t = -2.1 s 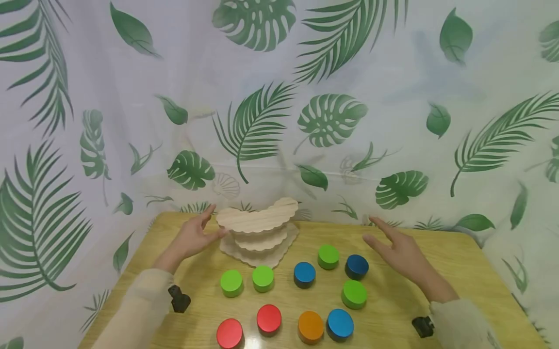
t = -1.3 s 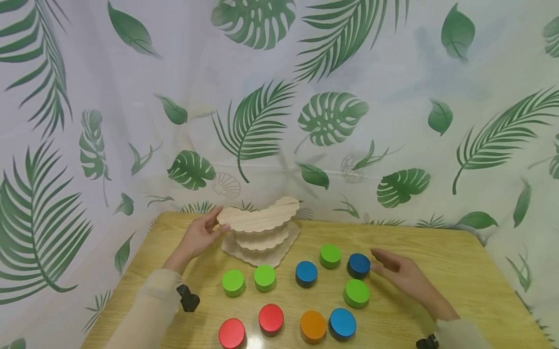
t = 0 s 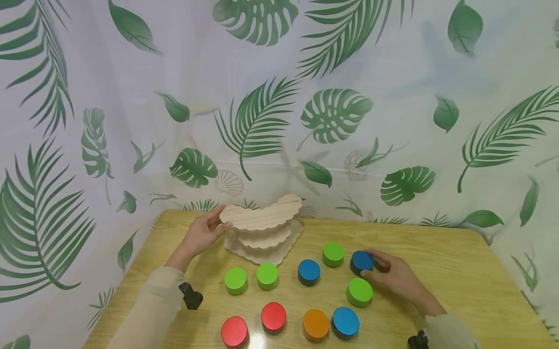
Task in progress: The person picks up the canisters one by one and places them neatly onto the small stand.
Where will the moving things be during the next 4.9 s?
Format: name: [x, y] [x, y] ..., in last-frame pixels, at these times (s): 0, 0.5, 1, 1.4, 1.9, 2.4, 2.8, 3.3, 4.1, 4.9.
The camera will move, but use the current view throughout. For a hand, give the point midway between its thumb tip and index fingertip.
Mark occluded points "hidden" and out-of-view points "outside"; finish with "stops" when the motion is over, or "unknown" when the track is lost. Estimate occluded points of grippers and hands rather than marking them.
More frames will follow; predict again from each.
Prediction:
blue round canister: [362, 264] [362, 251] [337, 232] [315, 224] [293, 216] [275, 213] [260, 211] [244, 208] [234, 208] [233, 208]
right hand: [363, 252] [365, 240] [342, 224] [321, 218] [302, 211] [283, 207] [269, 206] [254, 204] [245, 203] [247, 202]

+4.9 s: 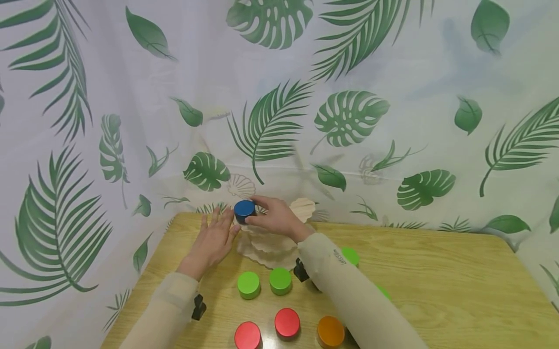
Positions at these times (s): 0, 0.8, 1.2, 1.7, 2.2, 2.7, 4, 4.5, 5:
green round canister: [384, 292] [384, 292] [384, 292] [384, 292] [384, 292] [384, 292] [380, 297] [379, 290] [358, 268]
right hand: [259, 206] [310, 212] [337, 227] [356, 243] [361, 257] [367, 271] [377, 284] [370, 275] [349, 255]

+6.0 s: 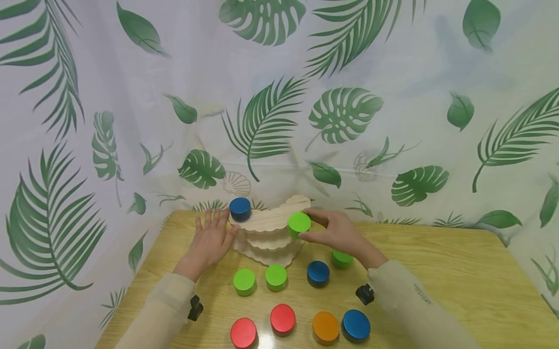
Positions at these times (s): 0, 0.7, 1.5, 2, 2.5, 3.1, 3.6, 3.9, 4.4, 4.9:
green round canister: [300, 225] [276, 215] [265, 213] stops
right hand: [307, 221] [285, 212] [273, 211] [272, 211] [277, 207] [313, 208] [344, 226] [353, 237] [353, 246] [350, 247]

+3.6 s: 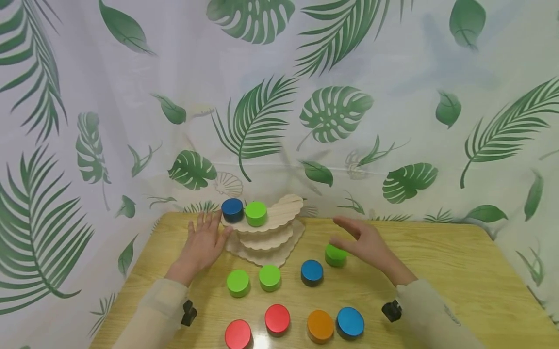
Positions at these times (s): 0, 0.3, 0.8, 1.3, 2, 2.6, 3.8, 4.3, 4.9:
green round canister: [335, 255] [335, 255] [335, 255] [336, 253] [336, 254] [324, 234] [282, 213] [277, 212] [276, 211]
right hand: [337, 224] [346, 235] [346, 244] [343, 245] [342, 246] [331, 228] [292, 211] [286, 209] [287, 207]

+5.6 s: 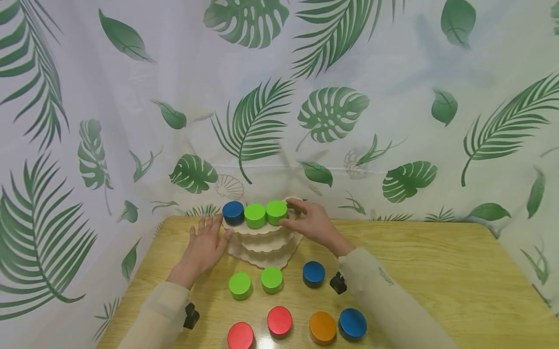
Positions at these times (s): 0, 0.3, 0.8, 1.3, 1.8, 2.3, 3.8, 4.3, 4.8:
blue round canister: [314, 273] [314, 273] [314, 273] [314, 273] [315, 271] [315, 268] [314, 240] [309, 222] [308, 212]
right hand: [291, 209] [304, 219] [318, 240] [320, 260] [320, 261] [320, 258] [320, 233] [313, 217] [313, 207]

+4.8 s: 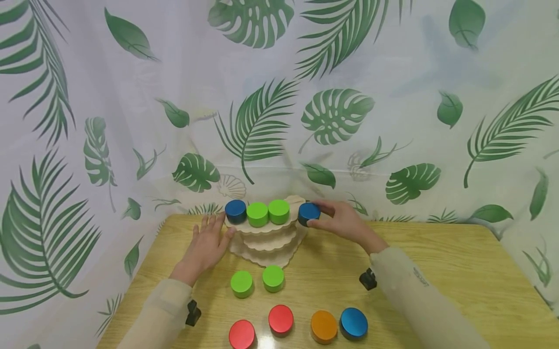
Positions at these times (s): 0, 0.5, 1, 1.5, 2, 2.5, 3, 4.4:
blue round canister: [309, 214] [306, 209] [302, 205] [299, 203] stops
right hand: [315, 210] [313, 204] [310, 200] [306, 198] [305, 196] [304, 196] [310, 204] [346, 296]

